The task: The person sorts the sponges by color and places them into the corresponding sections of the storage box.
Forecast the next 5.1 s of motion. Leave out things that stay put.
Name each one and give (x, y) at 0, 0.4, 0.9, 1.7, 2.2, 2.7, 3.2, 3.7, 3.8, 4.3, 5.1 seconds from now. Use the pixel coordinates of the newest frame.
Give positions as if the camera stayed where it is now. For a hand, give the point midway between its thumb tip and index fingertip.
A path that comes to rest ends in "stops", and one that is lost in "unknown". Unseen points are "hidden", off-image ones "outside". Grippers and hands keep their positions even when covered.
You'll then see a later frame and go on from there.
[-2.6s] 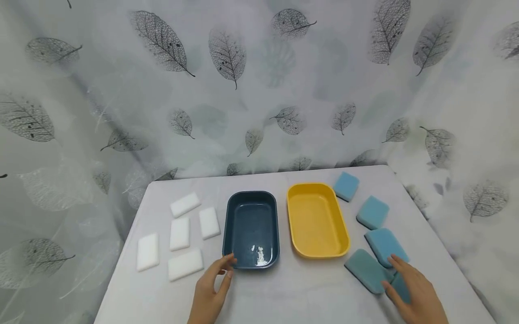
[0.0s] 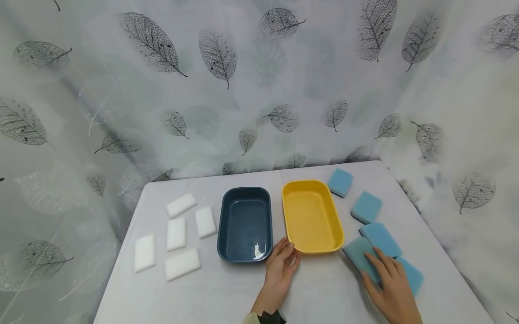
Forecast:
gray-green sponge: (364, 258) (368, 250) (356, 232) (322, 217) (313, 222) (312, 227) (308, 233) stops
right hand: (366, 265) (371, 255) (358, 238) (326, 222) (317, 227) (315, 230) (312, 235) (312, 237) (311, 237) (310, 237) (313, 222)

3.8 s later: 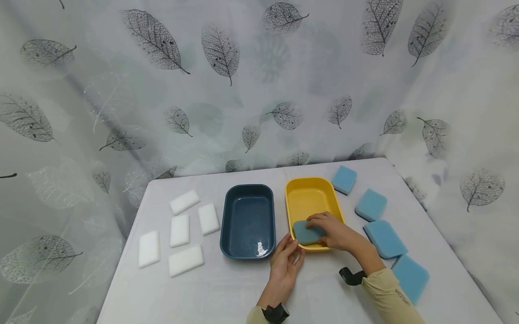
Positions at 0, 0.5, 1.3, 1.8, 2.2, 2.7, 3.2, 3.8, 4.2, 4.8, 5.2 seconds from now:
blue sponge: (385, 239) (385, 239) (385, 239) (385, 239) (385, 239) (385, 239) (381, 237) (380, 236) (378, 235) (369, 225) (360, 217)
right hand: (315, 234) (313, 235) (316, 220) (338, 212) (361, 212) (381, 217) (378, 223) (379, 229) (377, 229) (369, 220) (360, 213)

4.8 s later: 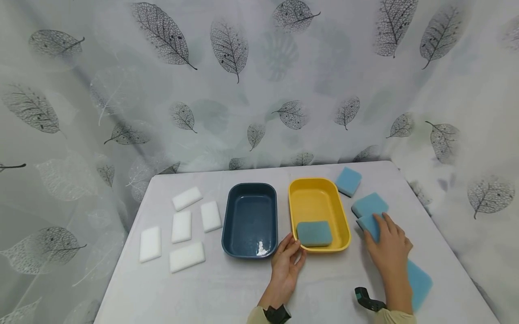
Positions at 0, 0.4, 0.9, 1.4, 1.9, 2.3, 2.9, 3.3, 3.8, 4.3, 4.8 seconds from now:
blue sponge: (376, 229) (367, 221) (349, 211) (333, 205) (319, 203) (315, 200) (312, 205) (311, 207) (309, 213) stops
right hand: (374, 223) (365, 215) (347, 210) (331, 204) (318, 204) (314, 201) (310, 207) (308, 210) (307, 218) (307, 223) (307, 223)

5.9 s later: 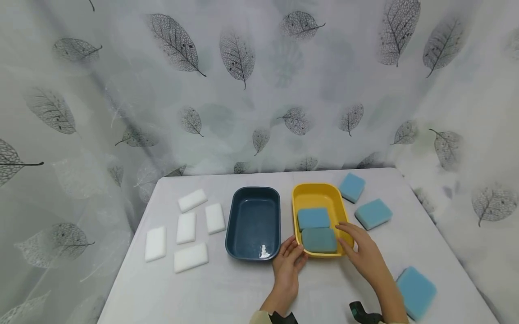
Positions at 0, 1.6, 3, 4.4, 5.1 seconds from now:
blue sponge: (415, 293) (414, 293) (417, 289) (368, 235) (343, 217)
right hand: (339, 235) (423, 289) (438, 293) (387, 239) (361, 220)

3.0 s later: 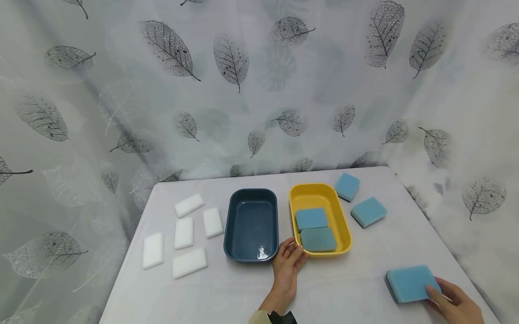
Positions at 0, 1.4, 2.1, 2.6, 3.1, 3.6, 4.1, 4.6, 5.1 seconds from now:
blue sponge: (413, 283) (363, 232) (338, 215) (324, 203) (317, 195) (311, 193) (310, 195) stops
right hand: (433, 287) (382, 235) (356, 218) (342, 206) (333, 196) (327, 193) (326, 194) (325, 198) (324, 200)

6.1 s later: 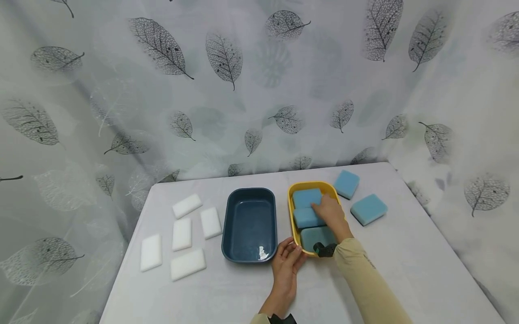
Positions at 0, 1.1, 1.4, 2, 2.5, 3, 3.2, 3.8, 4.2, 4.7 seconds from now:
blue sponge: (368, 210) (368, 210) (368, 210) (368, 210) (366, 208) (366, 208) (367, 209) (367, 206) (365, 199) (350, 192)
right hand: (323, 203) (321, 207) (325, 202) (348, 195) (364, 201) (370, 206) (369, 207) (370, 204) (368, 197) (352, 192)

